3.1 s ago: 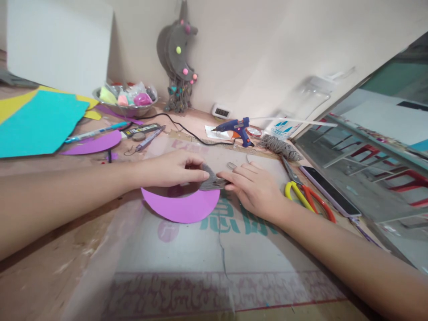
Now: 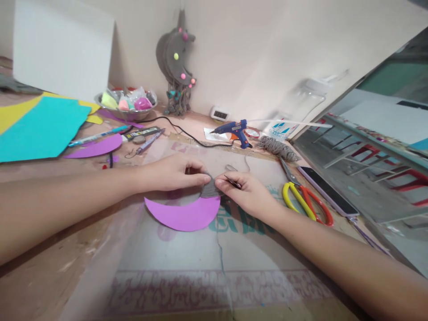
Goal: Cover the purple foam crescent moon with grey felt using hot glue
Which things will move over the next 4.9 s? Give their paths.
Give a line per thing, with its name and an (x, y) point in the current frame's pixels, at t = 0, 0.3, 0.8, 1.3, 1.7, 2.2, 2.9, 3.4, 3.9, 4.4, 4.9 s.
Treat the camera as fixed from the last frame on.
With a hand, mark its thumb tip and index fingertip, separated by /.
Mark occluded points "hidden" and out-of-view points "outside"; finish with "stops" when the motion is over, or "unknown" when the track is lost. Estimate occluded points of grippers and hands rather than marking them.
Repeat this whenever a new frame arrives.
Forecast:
purple foam crescent partly covered in grey yarn: (192, 215) (192, 214) (190, 219) (188, 224) (189, 215) (189, 212) (189, 214) (186, 211) stops
small dark metal thread snips: (233, 182) (234, 181) (238, 187) (240, 187) (239, 188) (239, 188) (241, 191) (236, 173) (225, 185) stops
left hand: (209, 180)/(200, 185) (211, 178)/(203, 185) (213, 184)/(202, 191) (216, 184)/(202, 193) (213, 186)/(200, 194) (214, 181)/(200, 190) (214, 185)/(200, 194) (212, 180)/(202, 188) stops
right hand: (216, 182)/(221, 194) (215, 185)/(217, 191) (219, 187)/(216, 194) (220, 185)/(218, 192) (218, 188)/(217, 194) (219, 189)/(221, 194) (219, 192)/(217, 197) (238, 179)/(225, 167) (228, 186)/(218, 177) stops

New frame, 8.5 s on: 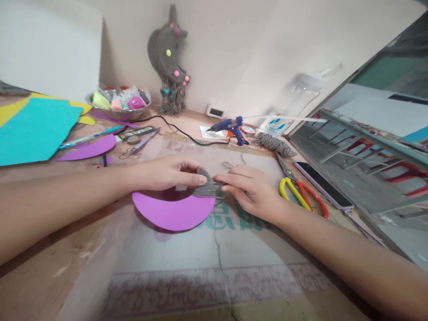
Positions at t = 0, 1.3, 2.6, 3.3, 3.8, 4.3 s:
small dark metal thread snips: (219, 184) (219, 185) (237, 186) stops
right hand: (224, 187)/(213, 179) (224, 188)/(214, 180) (218, 188)/(217, 192) stops

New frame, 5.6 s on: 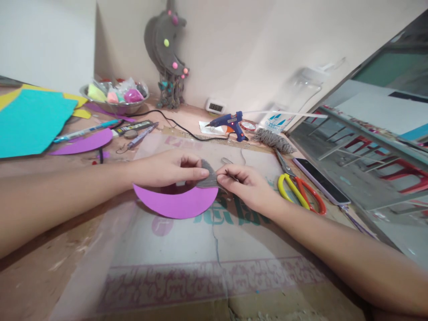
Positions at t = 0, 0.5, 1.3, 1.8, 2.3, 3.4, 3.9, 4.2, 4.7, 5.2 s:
purple foam crescent partly covered in grey yarn: (185, 203) (200, 223) (186, 208) (186, 208) (186, 203) stops
small dark metal thread snips: (233, 177) (233, 177) (232, 178) (234, 179) (234, 178) (219, 178) stops
left hand: (210, 175)/(196, 184) (209, 187)/(194, 189) (207, 176)/(193, 186) (208, 179)/(197, 185) (204, 173)/(193, 182) stops
right hand: (217, 177)/(218, 186) (216, 176)/(217, 185) (215, 178)/(217, 184) (216, 177)/(218, 185) (215, 176)/(217, 183) (219, 183)/(218, 177) stops

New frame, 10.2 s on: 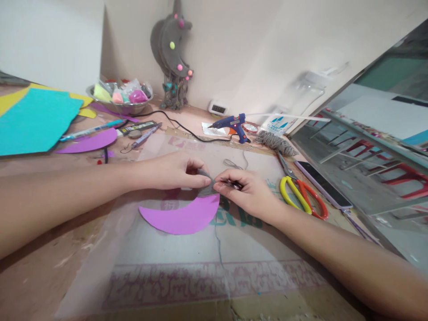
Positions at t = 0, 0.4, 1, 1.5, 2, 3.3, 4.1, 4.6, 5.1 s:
purple foam crescent partly covered in grey yarn: (191, 218) (192, 217) (188, 216) (186, 213) (184, 209) (183, 207) (181, 207) stops
small dark metal thread snips: (234, 185) (236, 185) (236, 183) (235, 185) (234, 184) (229, 179) stops
right hand: (214, 186)/(216, 190) (216, 185)/(217, 190) (217, 184)/(218, 189) (217, 186)/(219, 191) (217, 186)/(215, 187) (224, 187)/(221, 175) (222, 184)/(221, 177) stops

